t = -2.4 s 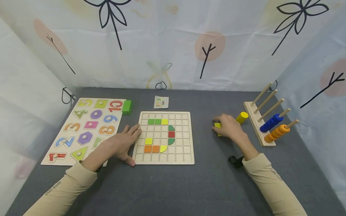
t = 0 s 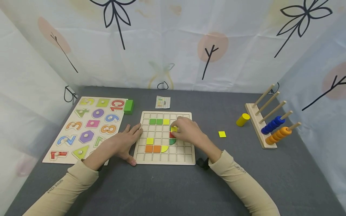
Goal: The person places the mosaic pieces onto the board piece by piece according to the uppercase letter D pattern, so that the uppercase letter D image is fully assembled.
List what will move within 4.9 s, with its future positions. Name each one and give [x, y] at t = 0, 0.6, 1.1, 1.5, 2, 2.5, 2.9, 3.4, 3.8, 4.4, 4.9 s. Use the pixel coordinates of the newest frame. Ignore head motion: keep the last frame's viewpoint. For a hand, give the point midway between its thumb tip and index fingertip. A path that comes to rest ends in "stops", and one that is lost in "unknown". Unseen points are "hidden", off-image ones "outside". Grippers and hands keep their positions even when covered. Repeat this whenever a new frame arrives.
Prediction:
yellow square mosaic tile: [174, 129] [154, 133] [151, 134] stops
right hand: [170, 132] [151, 134] [148, 136] [151, 136] [150, 134] [150, 134] [155, 131] [170, 128] [185, 128] [206, 131] [214, 135]

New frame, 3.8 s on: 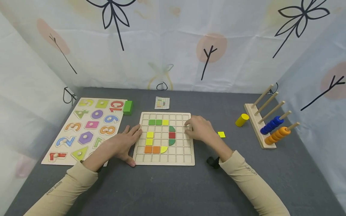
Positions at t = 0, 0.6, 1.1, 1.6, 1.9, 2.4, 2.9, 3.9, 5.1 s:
yellow square mosaic tile: [221, 134] [221, 134] [221, 134] [222, 135] [221, 135] [214, 132] [202, 131] [165, 130] hidden
right hand: [184, 129] [205, 132] [214, 135] [219, 136] [219, 136] [212, 134] [200, 133] [164, 132] unknown

